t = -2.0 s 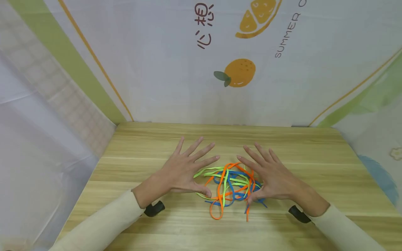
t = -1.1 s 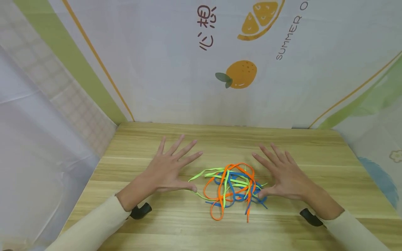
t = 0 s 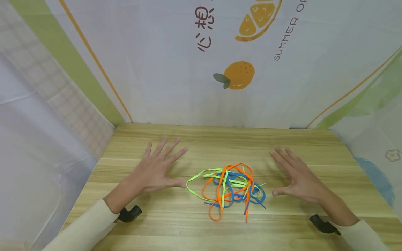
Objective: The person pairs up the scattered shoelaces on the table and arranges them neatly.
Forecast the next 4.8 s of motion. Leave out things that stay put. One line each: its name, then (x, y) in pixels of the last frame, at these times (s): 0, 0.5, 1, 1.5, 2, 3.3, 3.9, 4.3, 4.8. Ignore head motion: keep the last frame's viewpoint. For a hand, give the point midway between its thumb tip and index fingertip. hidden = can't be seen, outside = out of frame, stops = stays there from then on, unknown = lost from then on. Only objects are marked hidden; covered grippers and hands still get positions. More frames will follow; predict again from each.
orange shoelace: (219, 190) (219, 190) (219, 190) (219, 190) (220, 187) (225, 186) (228, 168) (228, 165) (226, 161)
left hand: (183, 167) (197, 162) (212, 167) (216, 177) (217, 180) (224, 178) (222, 171) (214, 166) (205, 163)
right hand: (268, 173) (253, 172) (231, 175) (225, 174) (223, 176) (228, 171) (233, 170) (240, 169) (249, 164)

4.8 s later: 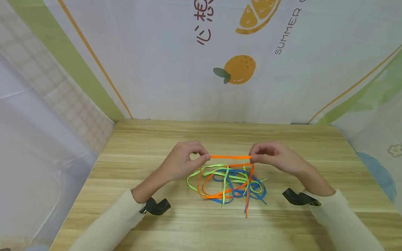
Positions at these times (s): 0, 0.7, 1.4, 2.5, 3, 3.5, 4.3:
orange shoelace: (226, 158) (224, 156) (220, 154) (228, 148) (232, 147) (237, 145) (240, 145)
left hand: (206, 160) (195, 157) (193, 159) (191, 158) (187, 157) (180, 154) (163, 151)
right hand: (250, 161) (264, 159) (278, 146) (303, 133) (309, 133) (317, 134) (323, 139)

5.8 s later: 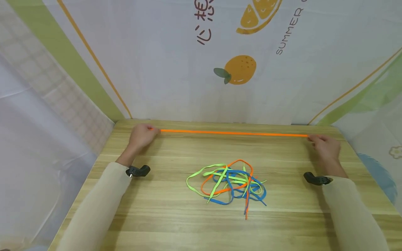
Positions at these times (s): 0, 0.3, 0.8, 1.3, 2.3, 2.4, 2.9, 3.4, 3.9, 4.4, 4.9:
left hand: (155, 132) (156, 129) (157, 128) (159, 128) (158, 129) (158, 130) (153, 129) (147, 126) (166, 125) (190, 138) (213, 158)
right hand: (308, 136) (303, 132) (301, 133) (297, 133) (291, 135) (291, 135) (293, 135) (301, 133) (283, 132) (259, 143) (243, 159)

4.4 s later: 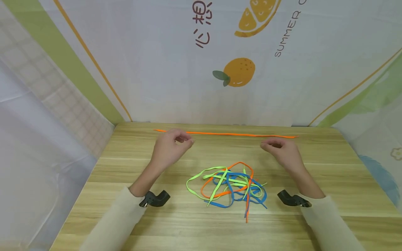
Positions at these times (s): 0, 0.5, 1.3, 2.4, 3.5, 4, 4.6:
orange shoelace: (207, 182) (207, 182) (207, 182) (213, 178) (213, 170) (221, 159) (228, 151)
left hand: (189, 141) (213, 160) (216, 162) (228, 167) (219, 161) (217, 164) (211, 162)
right hand: (259, 144) (243, 161) (244, 167) (236, 165) (249, 158) (266, 146) (280, 137)

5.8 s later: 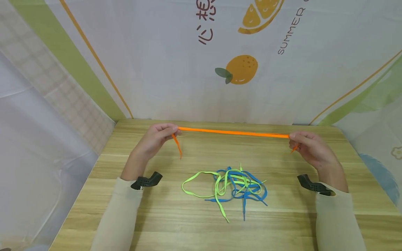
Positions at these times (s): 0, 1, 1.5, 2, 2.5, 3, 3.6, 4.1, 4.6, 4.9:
left hand: (175, 131) (166, 131) (163, 131) (159, 129) (154, 128) (151, 126) (153, 129) (150, 131) (152, 133) (154, 133)
right hand: (289, 140) (300, 142) (310, 137) (314, 138) (318, 138) (321, 138) (316, 139) (311, 140) (309, 137) (304, 138)

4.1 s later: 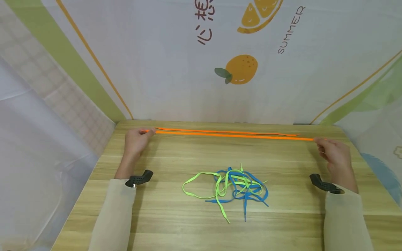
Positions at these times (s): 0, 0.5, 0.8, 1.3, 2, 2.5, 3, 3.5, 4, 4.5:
left hand: (151, 132) (153, 134) (154, 134) (156, 133) (158, 133) (159, 133) (157, 133) (157, 130) (164, 129) (183, 135)
right hand: (312, 140) (310, 137) (305, 138) (302, 137) (297, 138) (296, 138) (297, 138) (297, 137) (289, 135) (271, 140)

